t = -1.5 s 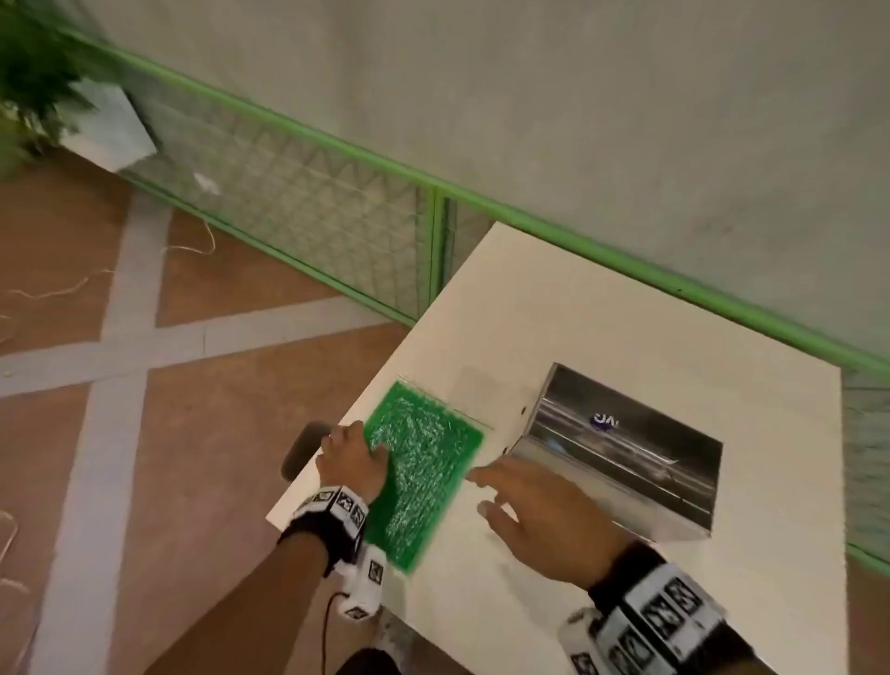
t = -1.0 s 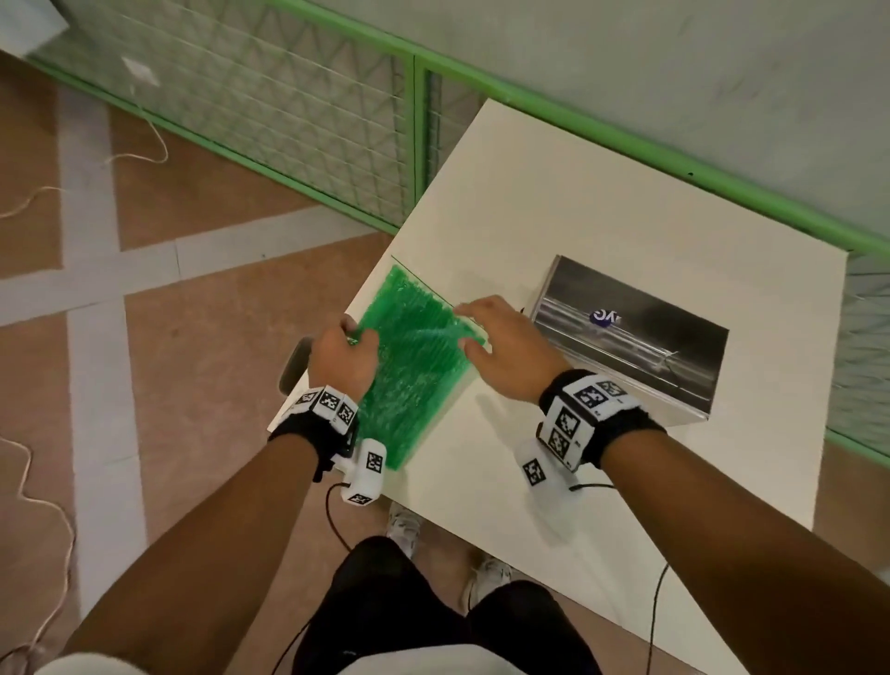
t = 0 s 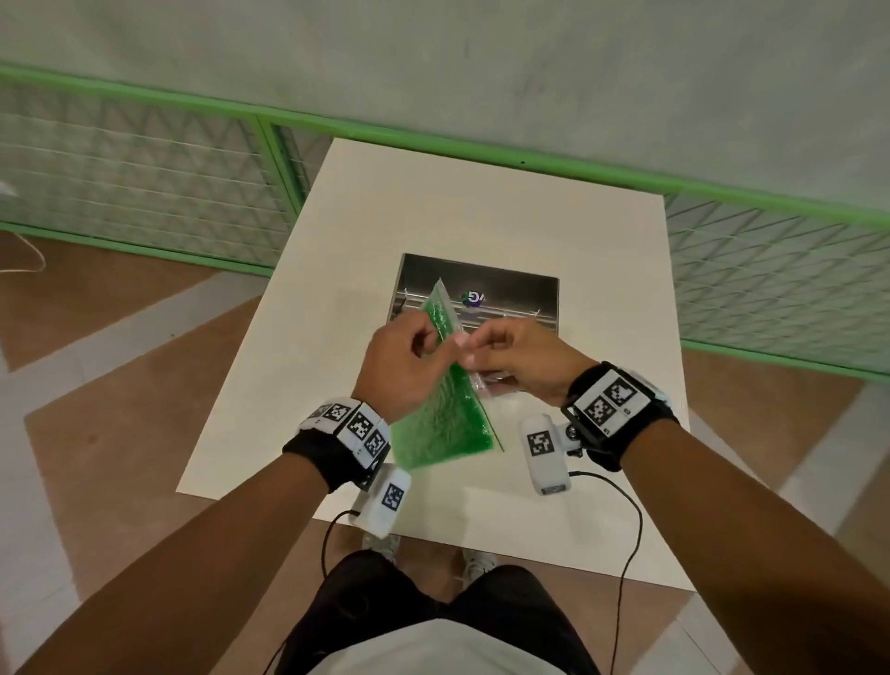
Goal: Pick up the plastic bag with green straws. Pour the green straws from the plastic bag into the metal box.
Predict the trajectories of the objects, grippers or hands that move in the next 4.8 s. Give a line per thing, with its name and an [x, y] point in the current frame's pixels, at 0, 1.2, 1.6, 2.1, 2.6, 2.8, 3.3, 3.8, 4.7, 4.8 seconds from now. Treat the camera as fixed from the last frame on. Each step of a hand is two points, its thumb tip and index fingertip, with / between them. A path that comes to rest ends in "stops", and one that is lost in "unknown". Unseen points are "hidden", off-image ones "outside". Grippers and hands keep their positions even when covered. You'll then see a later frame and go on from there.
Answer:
clear plastic zip bag: [445, 397] [441, 347] [422, 349] [396, 315] [386, 309] [387, 313] [381, 321] [401, 308] [439, 296] [441, 296]
bunch of green straws: [442, 401] [441, 351] [421, 352] [398, 308] [385, 293] [385, 295] [391, 275] [428, 273] [455, 297] [455, 295]
left hand: [460, 336]/[427, 354] [368, 337]/[366, 292] [406, 327]/[401, 310] [401, 318]/[383, 270] [374, 306]/[346, 215] [367, 255]/[357, 232] [344, 266]/[351, 246] [386, 254]/[384, 292] [467, 258]/[453, 279] [456, 252]/[453, 272]
right hand: [463, 364]/[467, 356] [493, 294]/[476, 293] [495, 303]/[469, 297] [404, 348]/[389, 308] [398, 322]/[375, 320] [404, 324]/[394, 329] [393, 329]/[383, 302] [407, 327]/[391, 298] [463, 297]/[442, 298] [466, 303]/[445, 299]

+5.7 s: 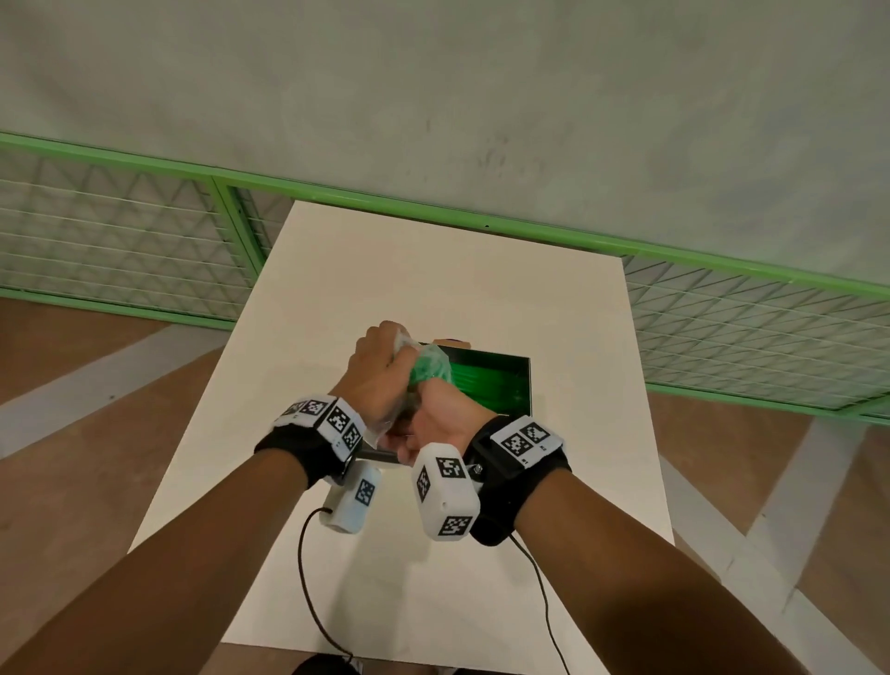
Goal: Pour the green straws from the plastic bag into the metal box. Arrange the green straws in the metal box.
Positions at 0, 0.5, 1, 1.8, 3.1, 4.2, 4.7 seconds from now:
clear plastic zip bag: [421, 369] [408, 374] [409, 366] [387, 378] [293, 368] [255, 406] [255, 406]
bunch of green straws: [459, 380] [434, 375] [428, 374] [416, 385] [401, 388] [410, 387] [423, 383]
left hand: [413, 347]/[411, 349] [392, 331]/[402, 342] [407, 323]/[390, 334] [390, 332]/[382, 342] [273, 316]/[276, 337] [252, 418]/[231, 407] [369, 354]/[347, 388]
right hand: [411, 390]/[382, 400] [438, 395]/[445, 350] [416, 405]/[428, 327] [403, 425]/[417, 348] [416, 397]/[397, 352] [426, 398]/[417, 356] [437, 399]/[430, 358]

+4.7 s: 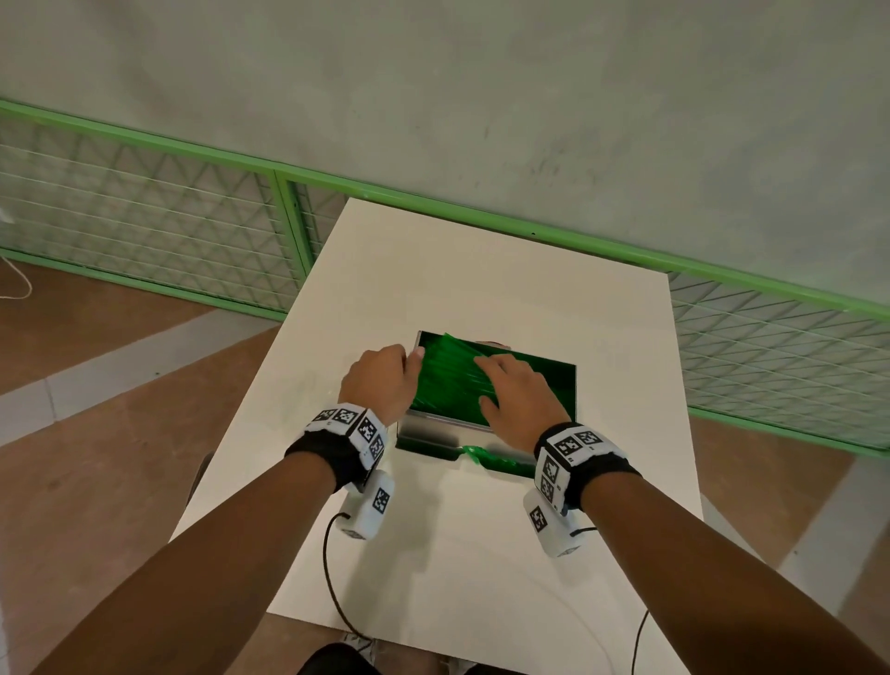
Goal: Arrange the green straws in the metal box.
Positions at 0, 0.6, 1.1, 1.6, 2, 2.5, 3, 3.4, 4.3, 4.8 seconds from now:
left hand: [422, 349]/[398, 380] [404, 346]/[398, 373] [432, 350]/[408, 330] [423, 361]/[422, 321] [429, 346]/[426, 321] [434, 343]/[425, 319] [409, 326]/[417, 327] [410, 330]/[419, 334] [406, 351]/[429, 335] [420, 348]/[415, 327]
right hand: [484, 398]/[478, 358] [511, 392]/[495, 362] [499, 414]/[500, 361] [492, 423]/[494, 367] [484, 419]/[479, 378] [476, 412]/[467, 356] [509, 396]/[478, 354] [487, 431]/[490, 389] [465, 402]/[473, 369] [511, 412]/[495, 387]

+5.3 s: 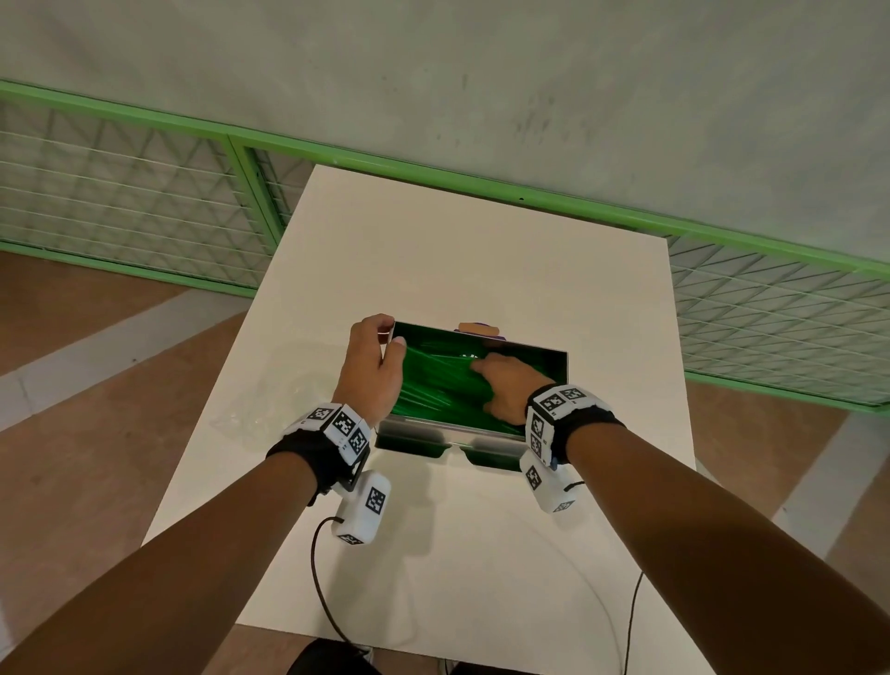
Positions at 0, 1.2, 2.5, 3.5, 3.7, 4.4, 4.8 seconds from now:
bunch of green straws: [456, 383] [452, 379] [452, 384] [453, 381] [443, 381] [437, 381] [449, 382]
left hand: [394, 337]/[392, 320] [396, 336]/[395, 321] [404, 333]/[391, 307] [396, 332]/[398, 316] [393, 329]/[398, 317] [383, 319]/[401, 314] [392, 330]/[399, 317]
right hand: [491, 406]/[475, 373] [473, 391]/[467, 367] [452, 417]/[448, 364] [475, 381]/[452, 342] [443, 396]/[434, 354] [419, 391]/[418, 384] [450, 379]/[453, 371]

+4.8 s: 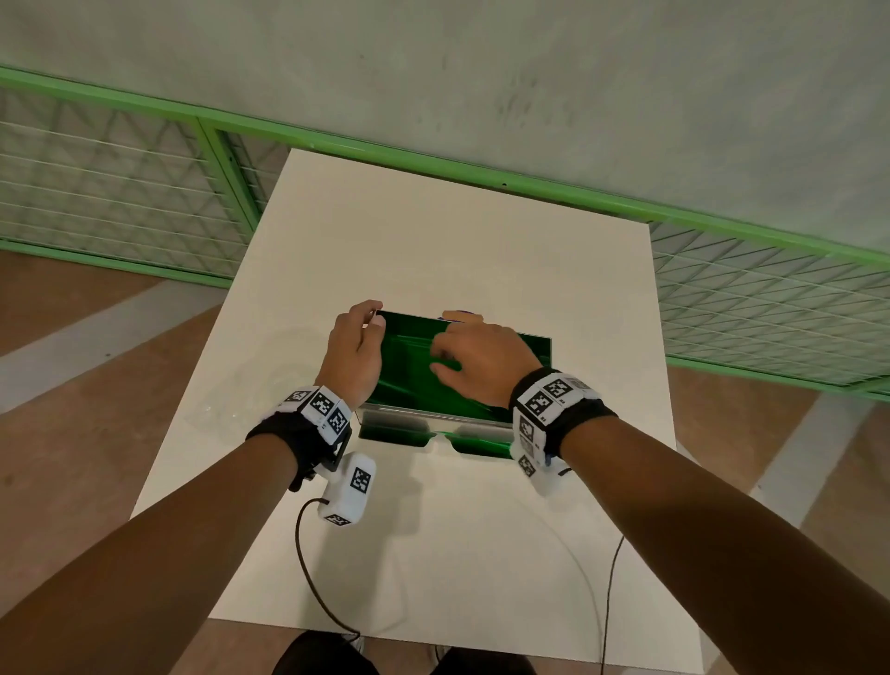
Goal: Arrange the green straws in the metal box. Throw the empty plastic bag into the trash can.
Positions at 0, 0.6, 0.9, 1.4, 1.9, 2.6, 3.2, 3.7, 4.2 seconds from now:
clear plastic zip bag: [252, 385] [252, 385] [252, 385] [252, 385] [252, 385] [252, 385] [252, 385] [252, 385] [218, 392]
left hand: [373, 318]/[381, 305] [392, 319]/[382, 307] [384, 317]/[382, 307] [384, 316]/[384, 309] [388, 324]/[382, 306] [386, 328]/[379, 305] [376, 328]/[367, 300] [250, 422]/[240, 376] [186, 372]/[199, 402]
right hand: [433, 367]/[436, 359] [434, 405]/[430, 393] [445, 384]/[429, 387] [456, 391]/[444, 359] [471, 392]/[458, 386] [461, 393]/[456, 368] [454, 363]/[441, 365] [300, 445]/[292, 403] [218, 422]/[190, 432]

